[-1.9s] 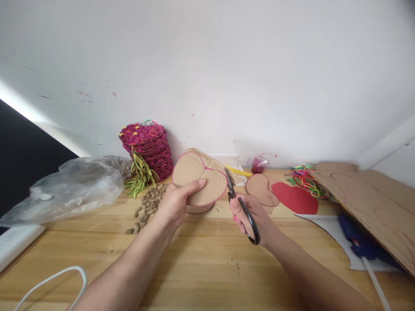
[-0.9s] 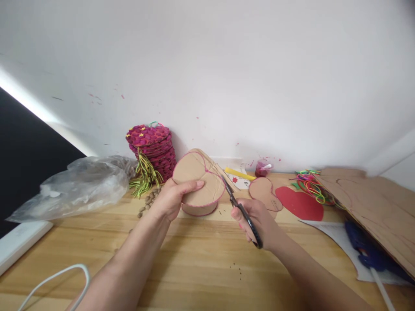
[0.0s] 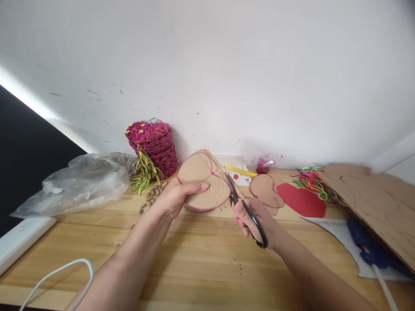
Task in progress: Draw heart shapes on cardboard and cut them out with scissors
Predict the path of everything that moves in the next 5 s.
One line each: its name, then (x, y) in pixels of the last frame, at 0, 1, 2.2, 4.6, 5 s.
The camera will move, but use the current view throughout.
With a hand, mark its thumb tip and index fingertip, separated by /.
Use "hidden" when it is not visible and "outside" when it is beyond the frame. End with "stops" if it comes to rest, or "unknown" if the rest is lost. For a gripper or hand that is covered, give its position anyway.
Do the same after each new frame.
cardboard heart with red outline and ragged excess edge: (204, 181) (199, 182) (196, 184) (201, 184) (205, 191)
black-handled scissors: (241, 205) (238, 209) (234, 214) (239, 210) (241, 214)
left hand: (210, 186)/(207, 172) (204, 187)/(204, 174) (199, 194)/(203, 181) (208, 195)/(206, 178) (210, 203)/(212, 189)
right hand: (234, 200)/(246, 221) (227, 210)/(246, 223) (221, 222)/(240, 226) (226, 219)/(234, 222) (225, 222)/(236, 224)

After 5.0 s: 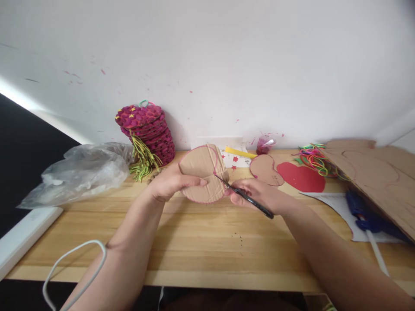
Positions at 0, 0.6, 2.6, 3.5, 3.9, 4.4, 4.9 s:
cardboard heart with red outline and ragged excess edge: (204, 174) (203, 173) (200, 171) (197, 172) stops
black-handled scissors: (241, 193) (237, 191) (238, 192) (235, 194) (234, 194) stops
left hand: (209, 184)/(211, 171) (207, 180)/(209, 166) (203, 177)/(206, 160) (200, 177)/(205, 160) (199, 177)/(204, 161) (199, 177)/(204, 161) (197, 176)/(201, 163)
right hand: (225, 201)/(236, 203) (226, 191)/(236, 206) (225, 198)/(239, 205) (221, 203)/(239, 205) (221, 203)/(240, 204) stops

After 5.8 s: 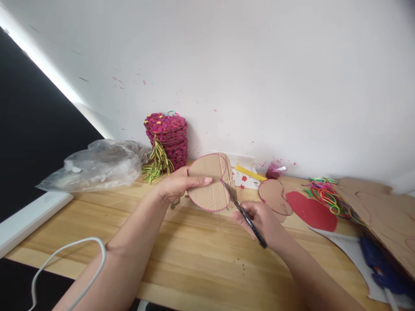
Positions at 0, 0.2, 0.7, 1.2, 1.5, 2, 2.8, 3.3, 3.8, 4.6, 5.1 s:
cardboard heart with red outline and ragged excess edge: (210, 182) (206, 187) (207, 181) (219, 198) (232, 199) (228, 200) (219, 191) (215, 192) (221, 190) (226, 195) (227, 195)
black-handled scissors: (243, 213) (240, 214) (243, 213) (257, 198) (266, 195) (263, 198) (250, 209) (251, 211) (250, 211) (253, 207) (255, 206)
left hand: (213, 182)/(213, 177) (213, 179)/(212, 173) (212, 172)/(208, 168) (227, 189)/(223, 185) (229, 179)/(229, 184) (233, 186)/(230, 185) (226, 180)/(219, 174) (224, 181)/(219, 176) (228, 180)/(221, 176) (233, 188)/(229, 184) (234, 188)/(231, 183)
right hand: (228, 218)/(251, 224) (227, 221)/(249, 225) (232, 218)/(247, 227) (241, 200)/(249, 207) (246, 194)/(261, 207) (242, 194)/(258, 210) (240, 205)/(242, 220) (246, 209)/(247, 223) (246, 203)/(248, 220) (248, 199)/(247, 224) (249, 198)/(250, 220)

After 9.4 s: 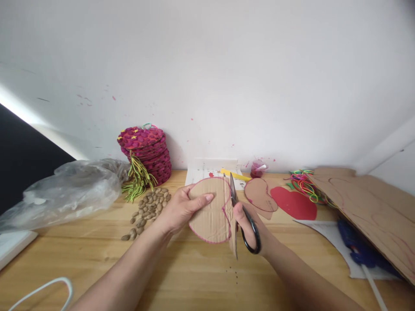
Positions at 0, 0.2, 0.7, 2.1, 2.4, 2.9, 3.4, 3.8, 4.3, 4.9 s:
cardboard heart with red outline and ragged excess edge: (211, 210) (210, 209) (207, 208) (193, 208) (192, 208) (188, 209) (193, 214) (190, 216) (186, 218) (181, 219)
black-handled scissors: (238, 210) (239, 209) (238, 209) (233, 215) (233, 215) (231, 216) (231, 215) (230, 216) (229, 218) (228, 222)
left hand: (215, 196)/(213, 192) (214, 196)/(213, 193) (212, 195)/(210, 192) (201, 195)/(198, 192) (200, 196)/(198, 192) (197, 199)/(195, 195) (204, 204)/(204, 197) (200, 205)/(202, 199) (195, 207)/(198, 200) (191, 210)/(194, 206)

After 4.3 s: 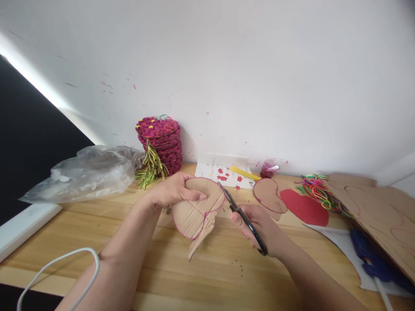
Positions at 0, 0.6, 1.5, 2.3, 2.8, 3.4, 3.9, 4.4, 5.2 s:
cardboard heart with red outline and ragged excess edge: (197, 208) (193, 209) (215, 202) (214, 181) (213, 180) (207, 173) (214, 180) stops
black-handled scissors: (239, 213) (237, 217) (251, 196) (249, 201) stops
left hand: (208, 199)/(209, 193) (203, 202)/(205, 198) (221, 200)/(222, 190) (219, 183)/(214, 175) (219, 181)/(213, 175) (212, 174)/(206, 169) (220, 180)/(215, 175) stops
right hand: (229, 211)/(247, 229) (223, 222)/(244, 229) (230, 201)/(240, 208) (241, 195)/(241, 211) (239, 196)/(239, 213) (237, 198)/(240, 213) (241, 194)/(237, 211) stops

